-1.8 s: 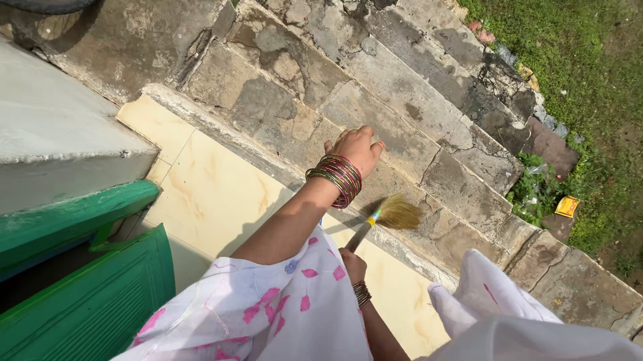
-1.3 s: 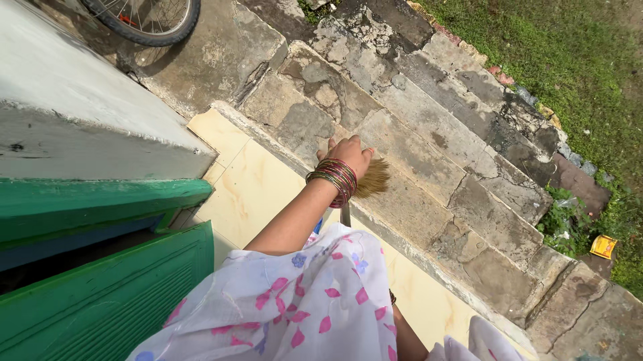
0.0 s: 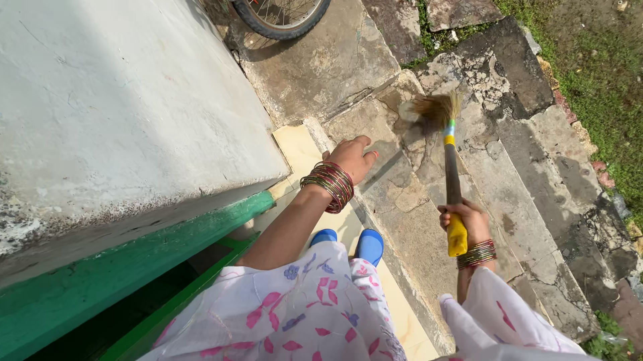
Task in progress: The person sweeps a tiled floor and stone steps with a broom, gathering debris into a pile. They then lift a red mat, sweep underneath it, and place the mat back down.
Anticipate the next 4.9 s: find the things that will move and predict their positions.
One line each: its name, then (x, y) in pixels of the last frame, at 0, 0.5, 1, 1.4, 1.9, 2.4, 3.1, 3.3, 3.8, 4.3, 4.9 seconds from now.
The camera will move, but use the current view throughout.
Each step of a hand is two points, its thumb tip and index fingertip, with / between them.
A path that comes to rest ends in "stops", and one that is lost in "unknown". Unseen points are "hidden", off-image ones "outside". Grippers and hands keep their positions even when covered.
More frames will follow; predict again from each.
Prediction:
grass broom with yellow handle: (451, 162) (358, 146) (335, 84) (366, 98) (508, 43) (426, 49) (373, 110) (414, 139) (425, 274) outside (336, 316)
left hand: (375, 155)/(367, 142) (366, 156)/(359, 146) (337, 112)/(328, 102) (335, 123)/(328, 113) (346, 132)/(338, 121) (341, 140)/(335, 128) (306, 129)/(298, 117) (305, 123)/(296, 109) (353, 213)/(335, 187) outside/(341, 354) outside
right hand: (451, 211)/(447, 203) (399, 228)/(395, 220) (348, 169)/(354, 142) (409, 158)/(404, 140) (434, 125)/(458, 110) (431, 139)/(429, 122) (386, 187)/(395, 187) (416, 243)/(426, 230) outside/(471, 347) outside outside/(361, 355)

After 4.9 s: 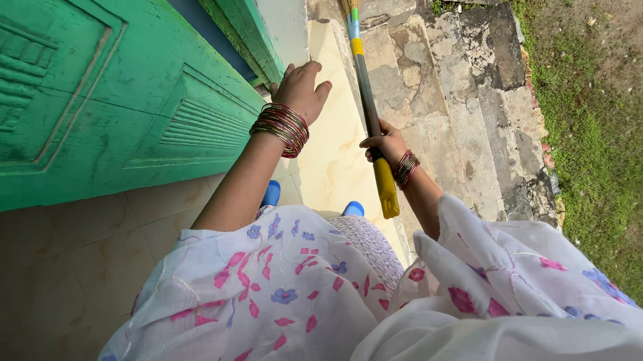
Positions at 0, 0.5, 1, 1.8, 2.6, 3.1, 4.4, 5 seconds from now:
grass broom with yellow handle: (362, 72) (321, 162) (361, 330) (364, 240) (358, 264) outside outside (128, 342)
left hand: (329, 85)/(318, 68) (367, 120)/(369, 102) (403, 263)/(411, 243) (394, 256)/(400, 233) (368, 254)/(396, 241) (332, 345)/(350, 323) outside outside
right hand: (366, 145)/(368, 121) (315, 229)/(325, 209) outside/(337, 360) (343, 254)/(341, 254) (331, 310)/(338, 297) outside outside (84, 360)/(101, 356)

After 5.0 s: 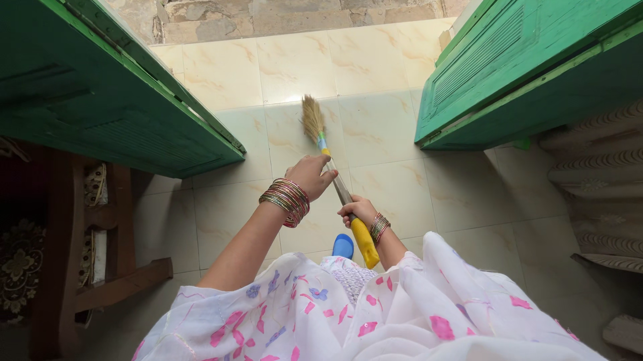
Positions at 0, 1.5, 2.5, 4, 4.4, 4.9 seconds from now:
grass broom with yellow handle: (332, 170) (382, 130) (325, 83) (300, 20) outside (250, 20)
left hand: (335, 172)/(326, 160) (314, 124)/(303, 115) (284, 0)/(278, 1) outside outside outside
right hand: (342, 216)/(344, 207) (373, 179)/(382, 162) (354, 114)/(352, 107) (344, 13)/(343, 16) outside (294, 21)/(287, 27)

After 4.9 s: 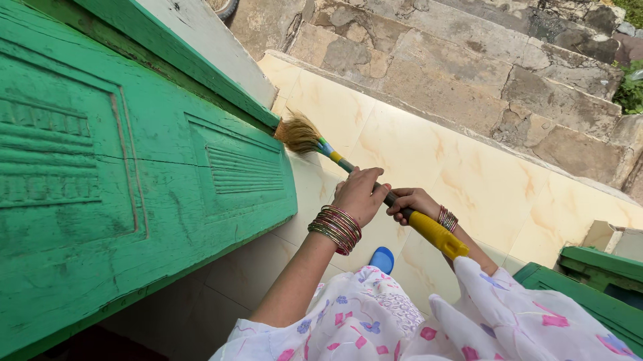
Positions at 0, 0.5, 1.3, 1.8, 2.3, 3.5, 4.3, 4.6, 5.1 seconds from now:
grass broom with yellow handle: (351, 168) (429, 156) (468, 179) (479, 271) outside outside outside outside outside
left hand: (386, 187)/(378, 172) (395, 186)/(389, 167) (448, 214)/(440, 199) (483, 315)/(522, 269) outside/(435, 349) outside outside outside outside
right hand: (396, 205)/(386, 196) (418, 203)/(428, 192) (471, 214)/(464, 213) (492, 234)/(478, 236) outside/(386, 325) outside outside outside outside

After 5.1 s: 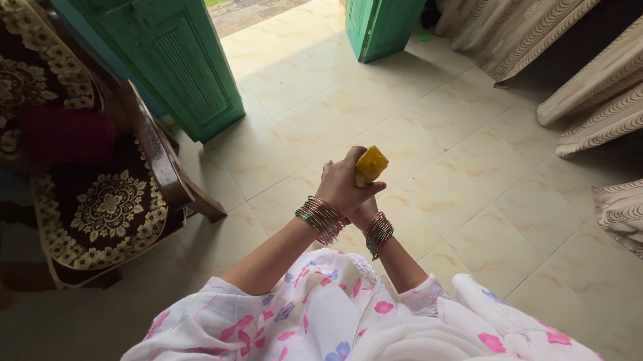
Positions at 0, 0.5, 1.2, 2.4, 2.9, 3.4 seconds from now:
grass broom with yellow handle: (350, 196) (299, 250) (337, 274) (369, 260) (263, 302) outside
left hand: (383, 188)/(366, 156) (342, 244)/(324, 211) (374, 261)/(357, 241) (391, 273)/(388, 245) (274, 279)/(268, 265) outside
right hand: (332, 192)/(337, 185) (310, 227)/(305, 220) (353, 236)/(335, 233) (372, 224)/(362, 225) (365, 284)/(361, 281) outside

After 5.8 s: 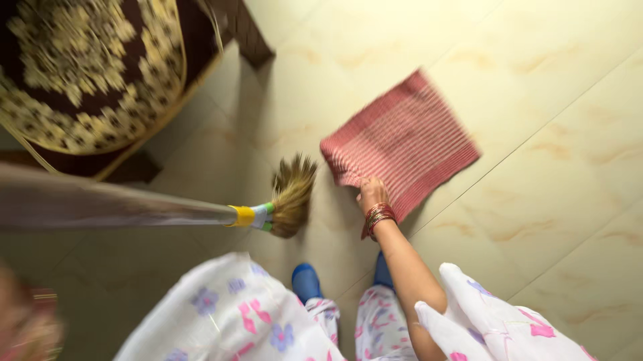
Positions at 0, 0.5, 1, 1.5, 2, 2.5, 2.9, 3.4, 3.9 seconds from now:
red woven mat: (402, 148) (449, 114) outside outside outside outside outside stops
right hand: (364, 194)/(365, 187) (562, 13)/(561, 40) outside outside unknown

